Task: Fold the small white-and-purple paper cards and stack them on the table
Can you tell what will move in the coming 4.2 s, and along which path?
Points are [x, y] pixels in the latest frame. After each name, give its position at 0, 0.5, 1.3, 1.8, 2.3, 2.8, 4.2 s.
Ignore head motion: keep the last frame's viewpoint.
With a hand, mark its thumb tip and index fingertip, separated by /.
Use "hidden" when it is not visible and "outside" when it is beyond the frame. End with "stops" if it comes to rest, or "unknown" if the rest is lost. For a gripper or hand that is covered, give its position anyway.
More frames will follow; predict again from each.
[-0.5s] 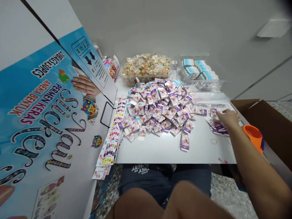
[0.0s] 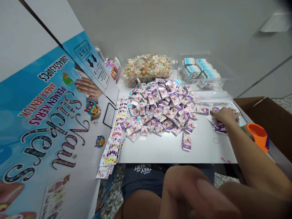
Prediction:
white-and-purple paper card: hidden [223, 110] [168, 162] [168, 178] [172, 177] [160, 171] [166, 172]
right hand: [210, 112]/[219, 111] [218, 109]/[226, 106] [179, 171]/[172, 168] [168, 181]/[164, 172] [170, 168]/[168, 169] [165, 175]/[163, 166] [164, 172]/[162, 164]

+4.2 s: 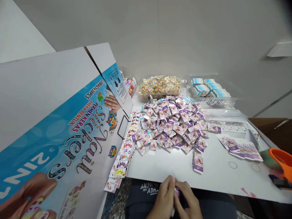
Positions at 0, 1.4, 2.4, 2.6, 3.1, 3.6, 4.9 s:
white-and-purple paper card: [176, 195] [183, 132] hidden hidden hidden hidden hidden
white-and-purple paper card: hidden hidden [229, 142] [229, 141] [202, 154] [175, 191] [173, 200]
left hand: [174, 177]/[178, 188] [164, 166]/[165, 161] [175, 173]/[177, 176] [174, 173]/[177, 177] [182, 172]/[184, 169] [172, 175]/[187, 199] [177, 184]/[180, 191]
right hand: [174, 194]/[172, 184] [195, 146]/[192, 141] [227, 145]/[231, 144] [230, 144]/[232, 145] [210, 162]/[209, 163] [182, 193]/[178, 178] [180, 196]/[175, 195]

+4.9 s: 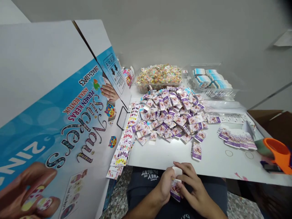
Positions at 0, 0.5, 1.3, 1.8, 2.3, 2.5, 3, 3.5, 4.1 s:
white-and-purple paper card: [176, 184] [181, 174] [178, 169] [180, 172] [185, 145] stops
white-and-purple paper card: hidden hidden hidden hidden hidden [224, 134] [224, 134] [225, 134] [218, 142]
left hand: [177, 171]/[180, 176] [182, 165]/[185, 169] [189, 176]/[188, 170] [190, 184]/[187, 173] [174, 162]/[167, 152] [171, 163]/[169, 153] [171, 162]/[172, 156] [172, 162]/[173, 158] [174, 161]/[174, 160]
right hand: [180, 181]/[175, 180] [184, 166]/[181, 163] [186, 166]/[181, 162] [182, 171]/[180, 170] [201, 142]/[201, 141] [220, 140]/[221, 138] [222, 139]/[222, 138] [219, 130]/[228, 130] [223, 135]/[223, 132]

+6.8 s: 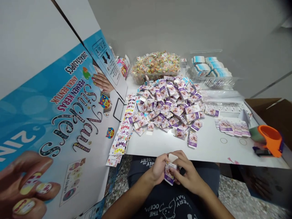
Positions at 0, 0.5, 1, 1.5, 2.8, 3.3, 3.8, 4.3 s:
white-and-purple paper card: [171, 170] [177, 159] [180, 157] [177, 158] [180, 137] stops
white-and-purple paper card: hidden hidden hidden hidden [221, 122] [221, 123] [222, 132] [176, 159]
folded white-and-purple paper card: [212, 112] [212, 112] [212, 112] [212, 112] [212, 112] [212, 112] [210, 117] [206, 121]
left hand: [171, 157]/[176, 163] [180, 154]/[183, 157] [184, 154]/[187, 159] [180, 153]/[182, 150] [170, 146]/[166, 144] [170, 147]/[167, 144] [172, 147]/[169, 147] [181, 160]/[183, 151]
right hand: [172, 167]/[171, 170] [184, 156]/[178, 150] [185, 150]/[183, 150] [181, 156]/[177, 150] [219, 124]/[226, 123] [218, 124]/[226, 124] [214, 132]/[225, 129] [175, 164]/[177, 151]

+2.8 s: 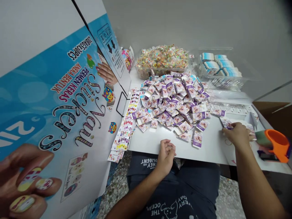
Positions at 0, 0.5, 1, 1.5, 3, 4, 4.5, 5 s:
white-and-purple paper card: [227, 124] [227, 125] [228, 134] [182, 159] [178, 165] [176, 165] [179, 165] [177, 163]
folded white-and-purple paper card: [218, 112] [218, 112] [218, 118] [215, 122] stops
left hand: [174, 145]/[170, 143] [175, 146]/[171, 143] [177, 146]/[174, 146] [189, 161]/[189, 151] [179, 155]/[180, 157] [176, 147]/[180, 155] [182, 149]/[182, 157] [175, 149]/[180, 152]
right hand: [225, 126]/[231, 125] [224, 125]/[231, 126] [219, 134]/[232, 132] [180, 164]/[183, 151] [180, 164]/[179, 157] [181, 161]/[177, 154] [181, 156]/[177, 155] [181, 155]/[179, 151]

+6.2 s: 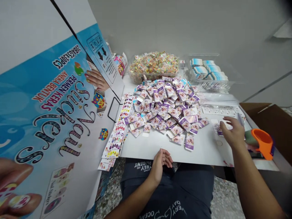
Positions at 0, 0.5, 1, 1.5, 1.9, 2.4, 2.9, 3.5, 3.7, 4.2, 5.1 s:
white-and-purple paper card: [220, 130] [223, 128] [222, 128] [179, 162] [169, 164] [168, 178] [166, 173] [165, 175] [166, 174] [166, 174] hidden
left hand: [162, 148]/[169, 156] [165, 149]/[170, 156] [169, 151]/[170, 157] [175, 172]/[185, 151] [169, 171]/[174, 158] [166, 166]/[173, 184] [167, 159]/[168, 159] [164, 155]/[170, 158] [165, 154]/[172, 159] [168, 159]/[171, 155] [154, 147]/[163, 151]
right hand: [220, 122]/[220, 118] [219, 130]/[223, 127] [223, 123]/[225, 125] [188, 156]/[186, 153] [184, 163]/[189, 154] [173, 169]/[171, 172] [168, 167]/[166, 161] [171, 168]/[165, 163] [171, 164]/[168, 162] [171, 166]/[167, 162] [212, 130]/[216, 127]

